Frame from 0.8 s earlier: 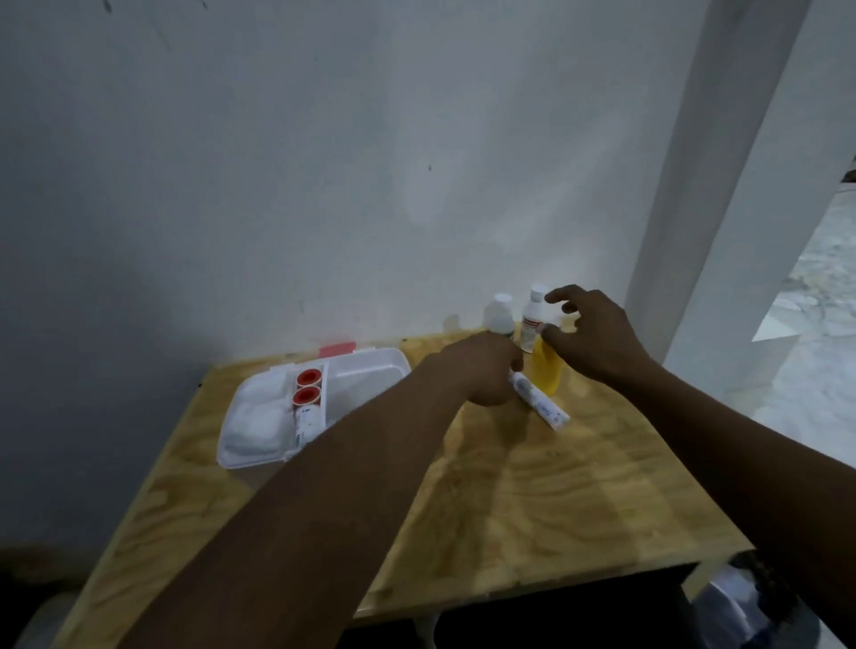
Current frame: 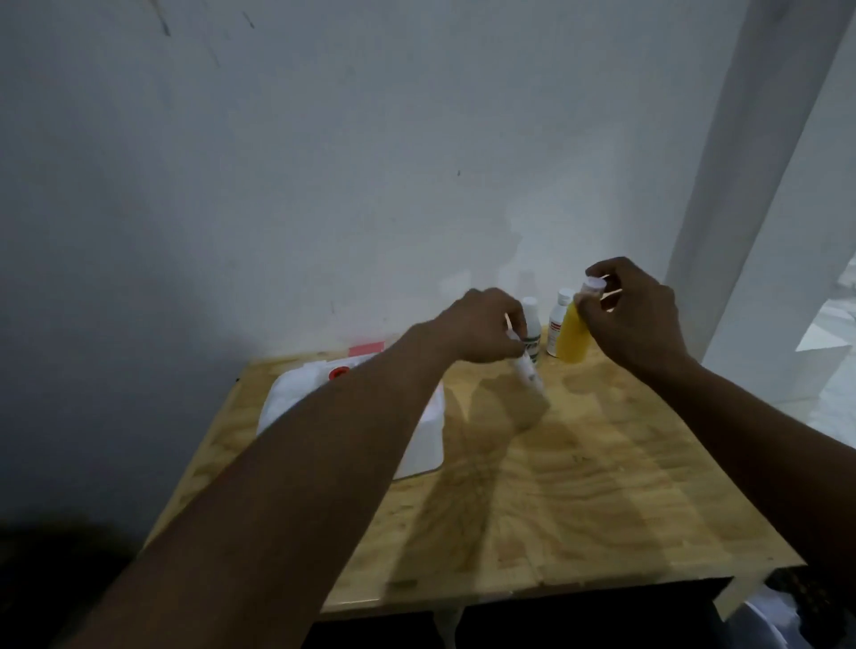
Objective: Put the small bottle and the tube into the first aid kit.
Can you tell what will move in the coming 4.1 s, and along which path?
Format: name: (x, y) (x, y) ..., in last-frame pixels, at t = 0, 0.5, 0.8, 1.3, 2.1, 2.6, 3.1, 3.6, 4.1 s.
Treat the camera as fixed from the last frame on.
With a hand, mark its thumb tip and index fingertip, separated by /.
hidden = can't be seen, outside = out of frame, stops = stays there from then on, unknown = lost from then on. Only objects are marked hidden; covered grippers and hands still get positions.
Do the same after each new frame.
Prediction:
white tube: (527, 367) (378, 359) (368, 404) (369, 409) (374, 406) stops
small yellow bottle with white cap: (578, 324) (423, 315) (393, 375) (387, 395) stops
white bottle with green label: (530, 331) (530, 331) (530, 331) (530, 331) (530, 331) (530, 331) (524, 329) (495, 321) (379, 313)
white bottle with red label: (559, 324) (559, 324) (559, 324) (559, 324) (559, 324) (559, 324) (559, 322) (551, 323) (428, 321)
left hand: (518, 346)/(520, 339) (363, 338)/(359, 324) (373, 399)/(370, 381) (367, 401)/(374, 397) (364, 397)/(364, 400) (386, 339)/(378, 346) (520, 327)/(529, 291) (499, 299)/(490, 284) (389, 279)/(377, 272)
right hand: (582, 290)/(588, 276) (428, 278)/(438, 263) (392, 350)/(393, 331) (386, 382)/(379, 361) (381, 384)/(380, 371) (433, 302)/(435, 299) (554, 310)/(551, 291) (556, 292)/(550, 279) (436, 279)/(432, 268)

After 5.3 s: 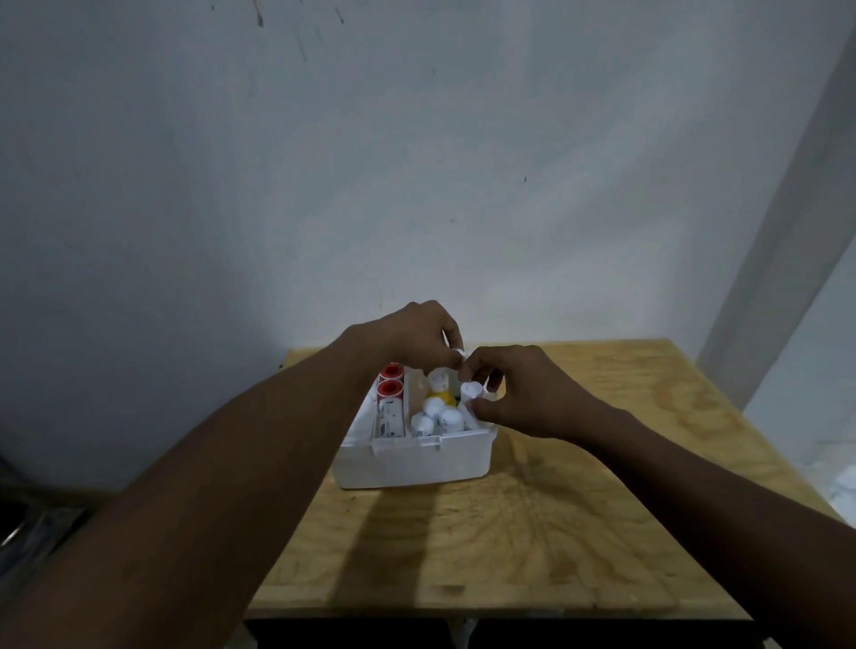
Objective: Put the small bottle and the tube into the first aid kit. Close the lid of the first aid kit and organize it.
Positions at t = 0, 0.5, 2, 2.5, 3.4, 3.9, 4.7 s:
first aid kit with clear lid and red latch: (413, 428) (413, 428) (410, 418) (410, 417) (413, 407) (439, 404) (514, 399)
left hand: (462, 358)/(457, 356) (380, 296)/(360, 317) (345, 351)/(340, 352) (349, 364)/(340, 341) (355, 346)/(338, 331) (362, 357)/(376, 367) (443, 374)/(438, 361)
right hand: (475, 402)/(464, 386) (491, 318)/(495, 328) (472, 364)/(465, 351) (439, 395)/(448, 356) (417, 420)/(452, 343) (500, 362)/(492, 357) (587, 379)/(589, 359)

